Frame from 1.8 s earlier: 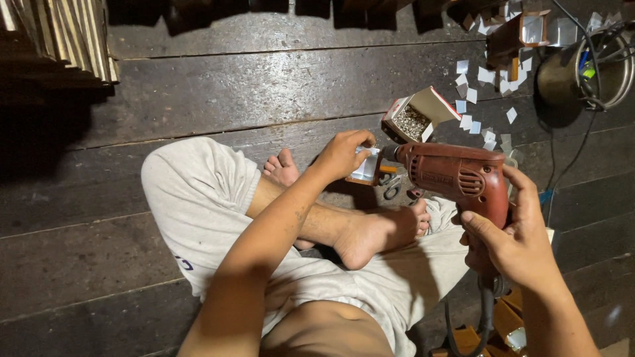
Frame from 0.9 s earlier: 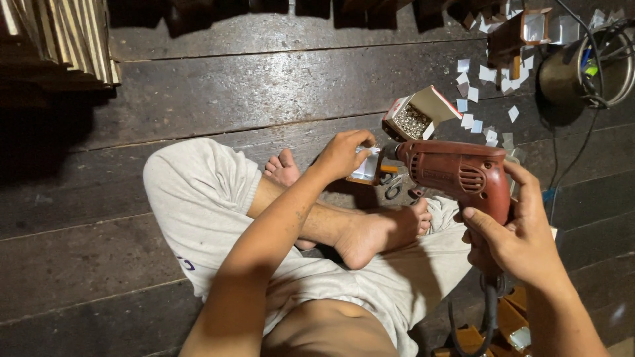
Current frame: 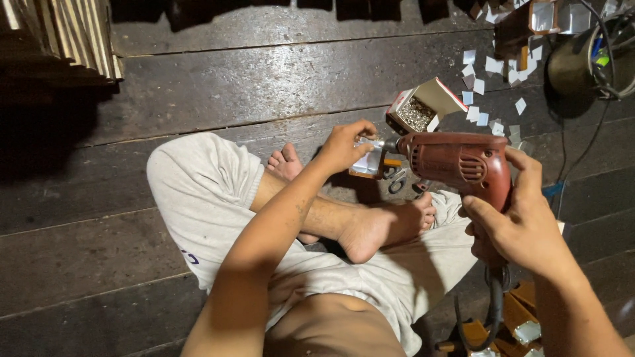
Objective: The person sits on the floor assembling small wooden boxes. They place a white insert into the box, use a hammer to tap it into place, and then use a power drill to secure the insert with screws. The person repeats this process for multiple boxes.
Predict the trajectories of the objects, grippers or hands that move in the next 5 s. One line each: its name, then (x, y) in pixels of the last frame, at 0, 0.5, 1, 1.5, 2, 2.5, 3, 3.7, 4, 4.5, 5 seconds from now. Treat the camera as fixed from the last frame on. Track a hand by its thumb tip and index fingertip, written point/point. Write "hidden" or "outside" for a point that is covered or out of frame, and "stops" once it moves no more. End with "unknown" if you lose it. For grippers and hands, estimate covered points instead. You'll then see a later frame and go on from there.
red power drill: (461, 167) (452, 159) (448, 159) (446, 157) (467, 155) (452, 160) (451, 159) (450, 160) stops
left hand: (372, 148)/(376, 135) (370, 146)/(374, 137) (372, 146)/(371, 139) (372, 146)/(371, 141) (366, 144)/(363, 134) stops
right hand: (469, 202)/(505, 153) (464, 197)/(490, 149) (458, 198)/(485, 150) (457, 196)/(481, 145) (476, 199)/(509, 146) (464, 199)/(492, 147) (463, 199)/(491, 147) (461, 198)/(489, 148) (460, 200)/(488, 149) (459, 200)/(487, 150) (458, 194)/(484, 148)

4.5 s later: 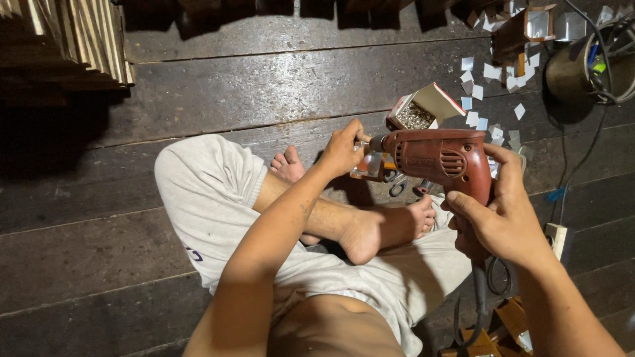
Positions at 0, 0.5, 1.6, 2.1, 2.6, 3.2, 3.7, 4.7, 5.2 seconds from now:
red power drill: (443, 160) (443, 155) (618, 265) (475, 319) (493, 304) hidden hidden hidden hidden
left hand: (364, 148)/(359, 140) (365, 149)/(361, 141) (368, 150)/(359, 141) (369, 151)/(366, 143) (372, 152)/(367, 151) (368, 155)/(364, 153) stops
right hand: (453, 196)/(481, 149) (453, 191)/(478, 147) (572, 288)/(626, 272) (467, 334)/(449, 314) (469, 300)/(489, 302) (414, 126)/(413, 115) (415, 122)/(414, 116) (413, 119)/(412, 116) (414, 130)/(418, 122)

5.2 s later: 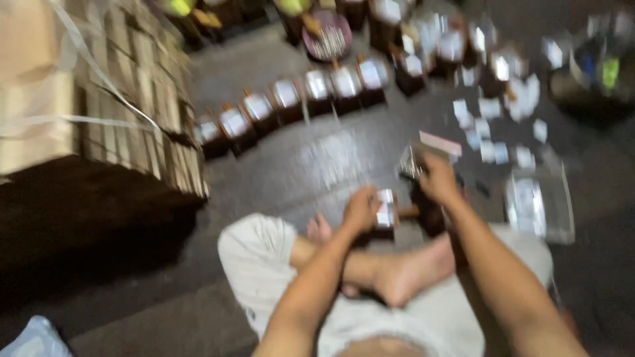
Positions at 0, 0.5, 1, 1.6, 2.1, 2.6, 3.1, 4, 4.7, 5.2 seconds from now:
small hammer with red and black handle: (463, 194) (463, 194) (463, 194) (463, 194) (463, 194) (463, 194) (410, 207) (393, 206) (466, 207) hidden
left hand: (378, 201)/(374, 203) (381, 197)/(371, 199) (379, 198)/(371, 200) (380, 198)/(371, 201) (381, 199)/(371, 201) (380, 198)/(369, 201) (379, 198)/(367, 203) (381, 197)/(368, 202) (375, 200)/(368, 195) (373, 197)/(365, 195)
right hand: (418, 172)/(418, 164) (394, 192)/(394, 183) (388, 193)/(393, 185) (390, 192)/(395, 183) (425, 175)/(434, 176) (459, 198)/(459, 199) (412, 226)/(417, 215) (402, 228)/(399, 203) (455, 218)/(462, 200) (426, 169)/(428, 164)

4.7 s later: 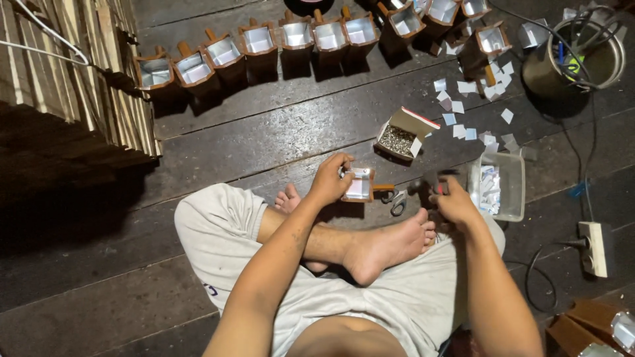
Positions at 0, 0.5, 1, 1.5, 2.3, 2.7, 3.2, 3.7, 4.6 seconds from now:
small hammer with red and black handle: (440, 187) hidden hidden hidden (429, 192) (429, 192) (430, 193) (394, 184) (365, 177)
right hand: (427, 197)/(434, 179) (402, 146)/(404, 141) (400, 143)/(401, 138) (398, 141)/(399, 134) (350, 166)/(349, 165) (350, 167)/(363, 156) (423, 196)/(435, 188) (385, 204)/(391, 189) (363, 197)/(367, 183)

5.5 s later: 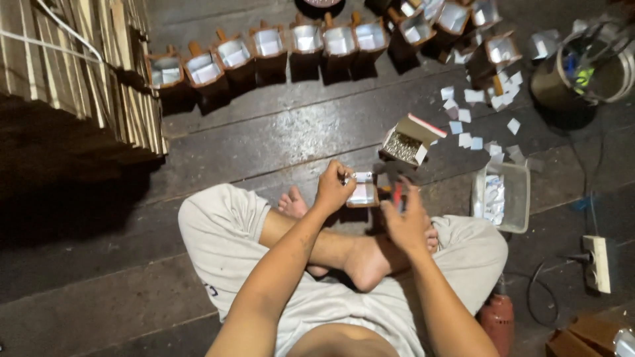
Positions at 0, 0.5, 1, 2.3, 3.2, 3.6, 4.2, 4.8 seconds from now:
small wooden box with peg and metal lining: (362, 190) (361, 188) (351, 181) (363, 194) stops
small hammer with red and black handle: (397, 190) (440, 184) (431, 194) stops
small white insert strip: hidden hidden (499, 186) (435, 177) (362, 178) stops
left hand: (353, 180)/(343, 174) (353, 181)/(352, 170) (340, 181)/(333, 165) (353, 177)/(353, 168) (357, 182)/(362, 167) stops
right hand: (384, 202)/(401, 176) (442, 177)/(453, 174) (504, 189)/(512, 182) (435, 177)/(440, 168) (367, 180)/(371, 175) (368, 181)/(369, 175) (368, 177)/(369, 177) (371, 174)/(370, 174)

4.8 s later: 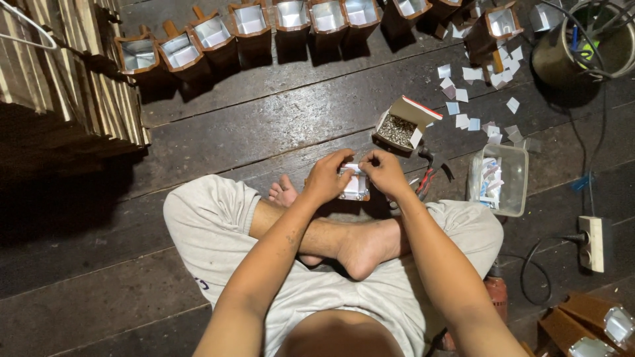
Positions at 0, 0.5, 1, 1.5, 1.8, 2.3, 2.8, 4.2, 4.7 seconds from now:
red power drill: (496, 299) (496, 299) (489, 312) (505, 316) (588, 314) (441, 188) (394, 167) (384, 165) (382, 163)
right hand: (362, 161)/(362, 160) (477, 222)/(481, 223) (486, 315)/(515, 344) (500, 330)/(500, 319) (586, 345)/(579, 318) (477, 223)/(506, 174) (432, 195)/(448, 149) (423, 194)/(437, 147) (421, 192)/(436, 145)

